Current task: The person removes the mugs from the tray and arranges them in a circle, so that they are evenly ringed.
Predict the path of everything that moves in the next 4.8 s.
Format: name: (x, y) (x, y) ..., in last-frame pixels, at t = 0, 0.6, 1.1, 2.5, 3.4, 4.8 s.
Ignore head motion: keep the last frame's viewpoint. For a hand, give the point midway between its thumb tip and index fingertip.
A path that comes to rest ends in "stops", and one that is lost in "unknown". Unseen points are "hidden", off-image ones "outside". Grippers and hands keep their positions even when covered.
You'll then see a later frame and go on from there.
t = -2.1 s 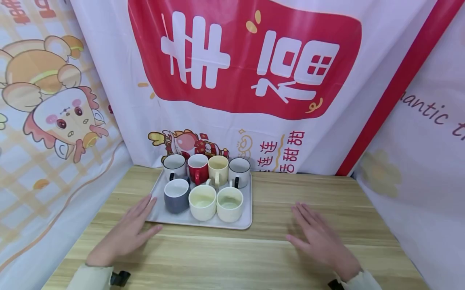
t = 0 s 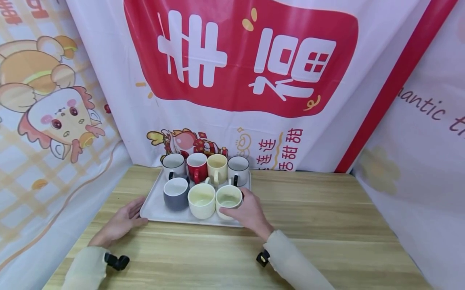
cream round mug: (229, 202) (229, 202) (230, 205) (269, 198) (271, 196) (272, 195)
right hand: (223, 199) (223, 198) (224, 200) (264, 193) (266, 193) (264, 184)

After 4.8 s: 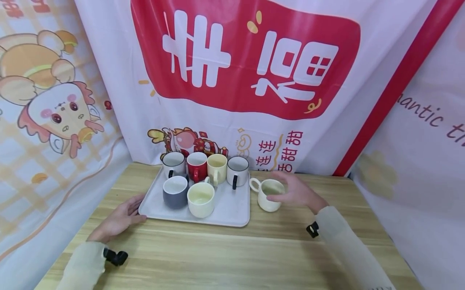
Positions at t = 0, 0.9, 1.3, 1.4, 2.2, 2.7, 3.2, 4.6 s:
cream round mug: (201, 200) (201, 200) (201, 200) (201, 200) (201, 199) (202, 201) (208, 203) (306, 179)
right hand: (264, 184) (213, 197) (203, 196) (202, 195) (195, 193) (195, 195) (202, 196) (298, 173)

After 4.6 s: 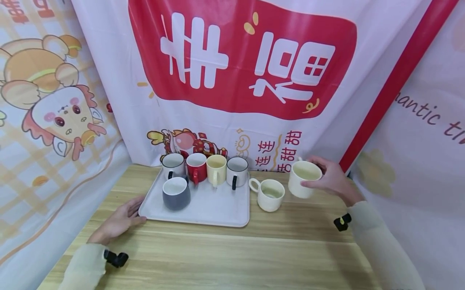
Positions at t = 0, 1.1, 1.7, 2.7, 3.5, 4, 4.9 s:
cream round mug: (304, 179) (296, 194) (295, 190) stops
right hand: (297, 173) (291, 188) (289, 185) (285, 183) (278, 173) (245, 175) (185, 188)

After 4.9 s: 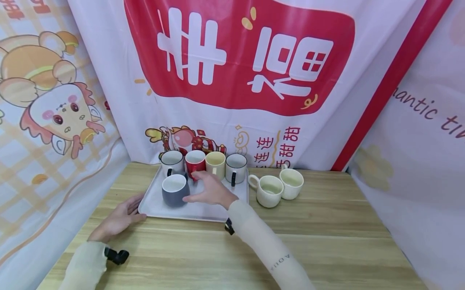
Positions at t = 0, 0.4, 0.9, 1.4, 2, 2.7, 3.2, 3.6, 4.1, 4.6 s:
dark gray mug: (175, 191) (175, 191) (174, 190) (175, 190) (182, 195) (216, 205) (270, 220) (309, 215) (316, 197) (315, 188)
right hand: (184, 186) (175, 186) (169, 185) (171, 185) (178, 188) (211, 198) (265, 212) (304, 207) (312, 190) (311, 182)

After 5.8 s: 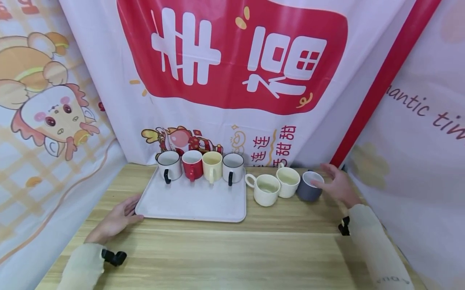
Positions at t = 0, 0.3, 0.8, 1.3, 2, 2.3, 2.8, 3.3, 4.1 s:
white mug with black rim and handle: (233, 168) (233, 168) (233, 168) (233, 168) (233, 168) (233, 168) (233, 167) (233, 167) (240, 154)
right hand: (311, 173) (301, 166) (254, 171) (228, 175) (223, 177) (224, 176) (225, 175) (228, 169) (250, 153)

